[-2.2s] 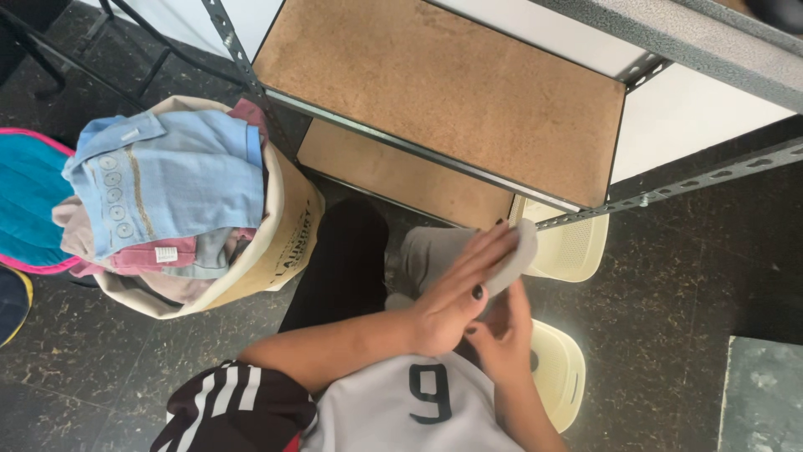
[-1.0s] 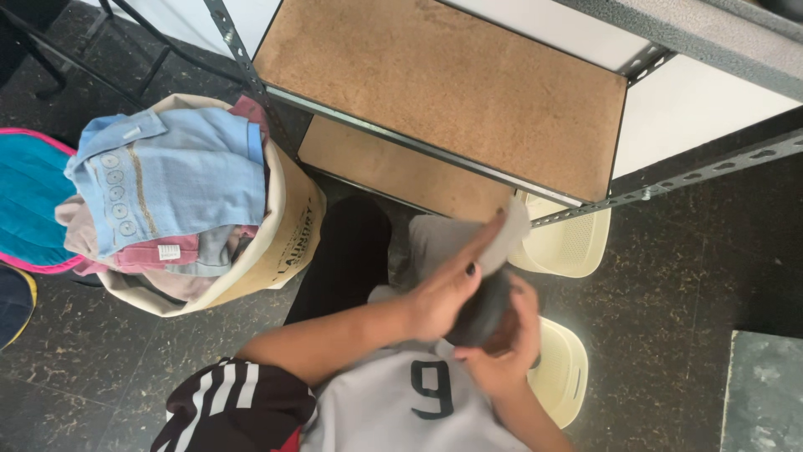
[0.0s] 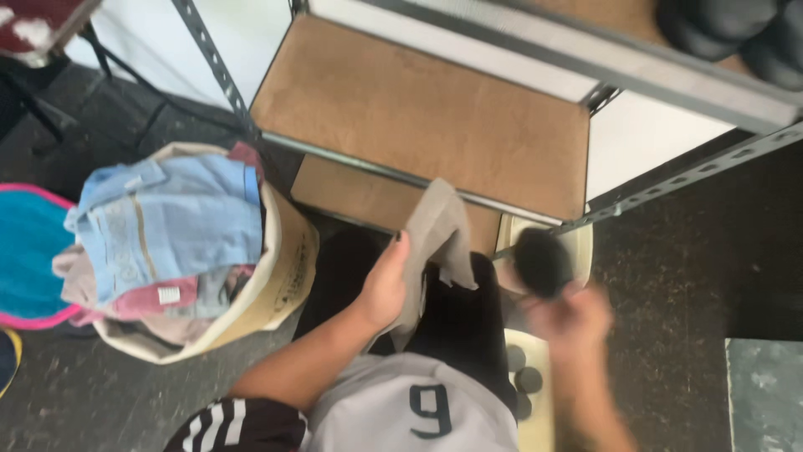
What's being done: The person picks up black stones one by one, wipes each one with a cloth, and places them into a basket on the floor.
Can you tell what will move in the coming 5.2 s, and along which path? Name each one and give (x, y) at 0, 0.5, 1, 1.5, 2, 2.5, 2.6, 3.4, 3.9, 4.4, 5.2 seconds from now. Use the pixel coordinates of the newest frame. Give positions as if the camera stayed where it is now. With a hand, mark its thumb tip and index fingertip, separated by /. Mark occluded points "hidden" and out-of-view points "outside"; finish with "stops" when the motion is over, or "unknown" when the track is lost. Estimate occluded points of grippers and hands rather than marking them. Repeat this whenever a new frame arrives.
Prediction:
grey cloth: (434, 241) (415, 255) (420, 244) (444, 257) (446, 273) (502, 268) (509, 265) (552, 326) (558, 307) (585, 329) (538, 321)
round black stone: (542, 261) outside outside outside stops
round black stone: hidden hidden hidden hidden (524, 367) (524, 367) (524, 367) (526, 366) (527, 366) (580, 402) (633, 361)
left hand: (383, 253)/(406, 238) (386, 227)/(435, 217) (391, 223)/(434, 216) (418, 229)/(460, 229) (437, 226)/(447, 234) (512, 235)/(491, 222) (518, 244)/(498, 233) (531, 304)/(528, 294) (555, 292)/(543, 301) (590, 316)/(582, 324) (559, 393)/(591, 345)
right hand: (571, 279)/(560, 246) outside outside outside (579, 402)/(576, 405) (495, 429)/(489, 435) (474, 423)/(472, 429) (495, 366)/(508, 377) (496, 364)/(510, 380) (526, 399)/(555, 402) (565, 399)/(606, 295)

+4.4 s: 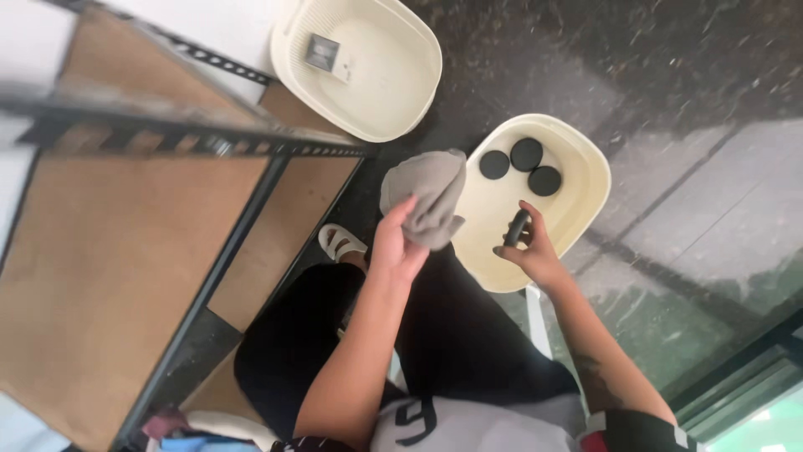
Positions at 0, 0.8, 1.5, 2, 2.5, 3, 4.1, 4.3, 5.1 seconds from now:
grey cloth: (427, 192) outside outside outside outside outside outside (224, 423) outside
round black stone: (516, 229) outside outside outside outside outside outside outside outside
left hand: (408, 186)/(423, 183) outside outside outside outside outside outside/(249, 438) (247, 444)/(248, 404) outside
right hand: (495, 253)/(524, 203) outside outside outside outside/(203, 439) outside/(196, 432) outside/(229, 428) outside outside

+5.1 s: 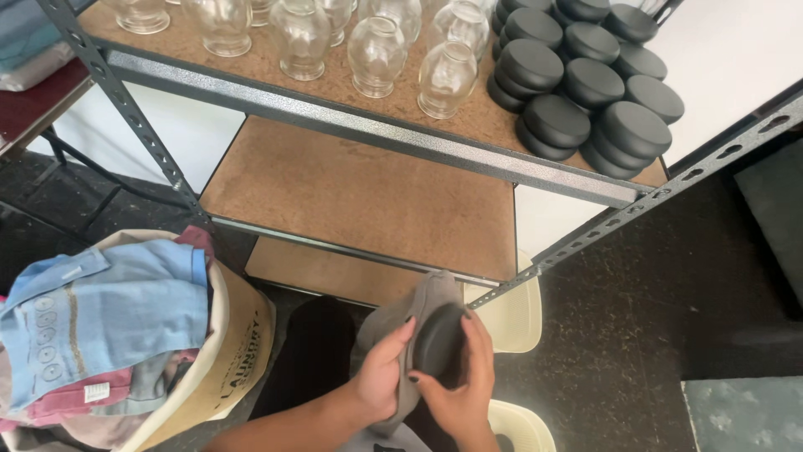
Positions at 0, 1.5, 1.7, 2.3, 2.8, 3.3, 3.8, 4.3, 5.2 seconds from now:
grey cloth: (408, 320) (422, 331) (421, 322) (420, 334) (416, 336) (414, 338) (415, 349) (401, 353) (401, 316)
round black stone: (439, 342) (446, 355) (425, 374) (449, 352) (468, 351) (454, 362) (444, 364) (436, 352) (429, 337)
left hand: (413, 321)/(451, 321) (422, 351)/(455, 324) (418, 342)/(454, 338) (425, 351)/(456, 323) (433, 359)/(455, 316) (425, 362)/(450, 317) (423, 329)/(458, 332) (404, 316)/(438, 326) (387, 316)/(433, 326)
right hand: (410, 375)/(464, 320) (412, 395)/(463, 326) (406, 425)/(445, 337) (421, 397)/(468, 326) (433, 395)/(489, 324) (418, 403)/(472, 331) (411, 403)/(487, 349) (414, 382)/(464, 329) (407, 364)/(456, 308)

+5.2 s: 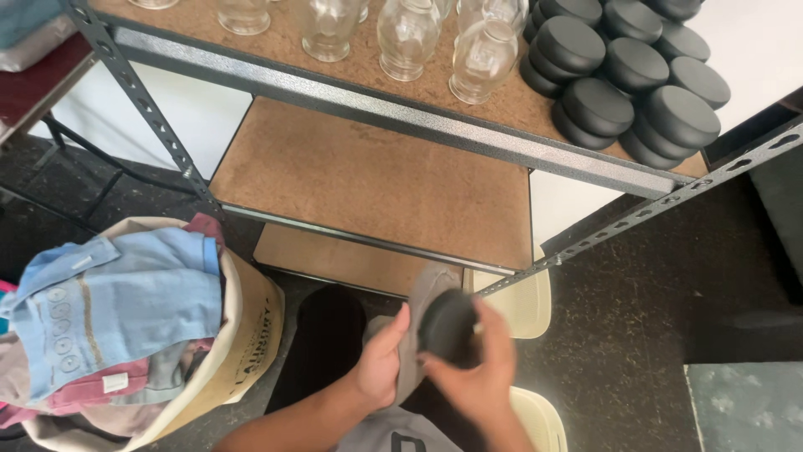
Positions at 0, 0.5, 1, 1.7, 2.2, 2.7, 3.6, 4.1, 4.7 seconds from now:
grey cloth: (420, 308) (439, 338) (426, 332) (437, 340) (428, 327) (483, 330) (535, 350) (532, 346) (512, 326)
round black stone: (449, 329) (623, 95) (614, 94) (639, 90) stops
left hand: (406, 307)/(452, 317) (417, 313)/(459, 313) (405, 309)/(447, 303) (417, 317)/(456, 314) (414, 301)/(436, 308) (477, 305)/(481, 307) (533, 361)/(537, 352) (552, 362)/(525, 362) (530, 337)/(519, 336)
right hand: (426, 355)/(477, 300) (598, 115)/(653, 88) (593, 97)/(655, 82) (590, 128)/(657, 114) (481, 373)/(482, 370) outside outside (471, 419)/(481, 420) (482, 428)/(498, 419)

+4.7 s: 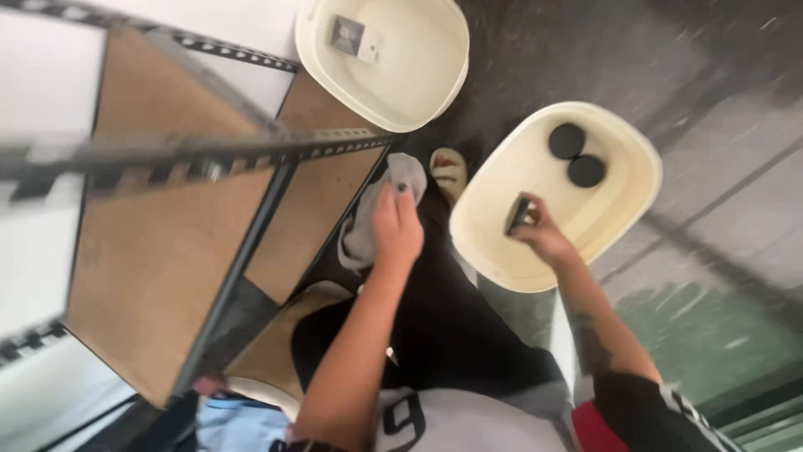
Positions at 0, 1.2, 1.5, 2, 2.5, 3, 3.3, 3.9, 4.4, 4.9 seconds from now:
grey cloth: (376, 207) outside outside outside outside outside outside outside outside outside
round black stone: (517, 215) outside outside outside outside outside outside outside outside outside
left hand: (403, 190)/(404, 187) outside outside outside outside outside/(195, 448) outside outside outside outside
right hand: (511, 233)/(524, 194) outside outside outside outside/(164, 440) outside outside outside outside outside

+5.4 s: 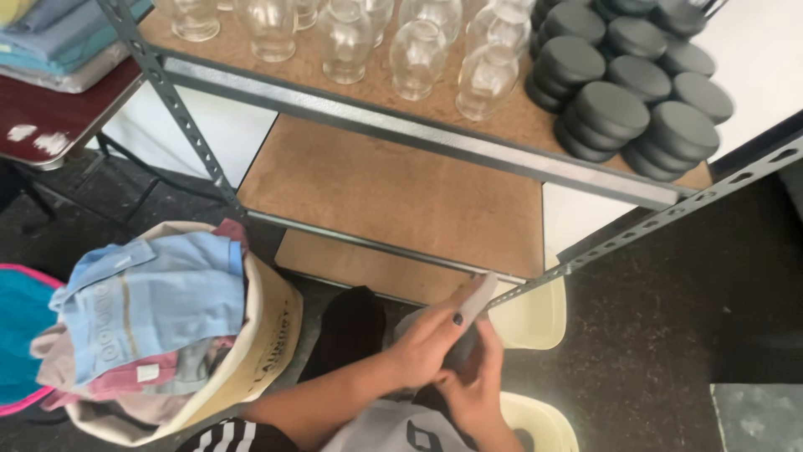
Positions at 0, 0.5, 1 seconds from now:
grey cloth: (458, 309) (473, 267) (506, 215)
round black stone: (464, 348) (631, 130) outside
left hand: (462, 317)/(482, 283) (551, 194)/(544, 183) (529, 171)/(528, 165)
right hand: (440, 378)/(480, 321) (582, 161)/(715, 95) outside

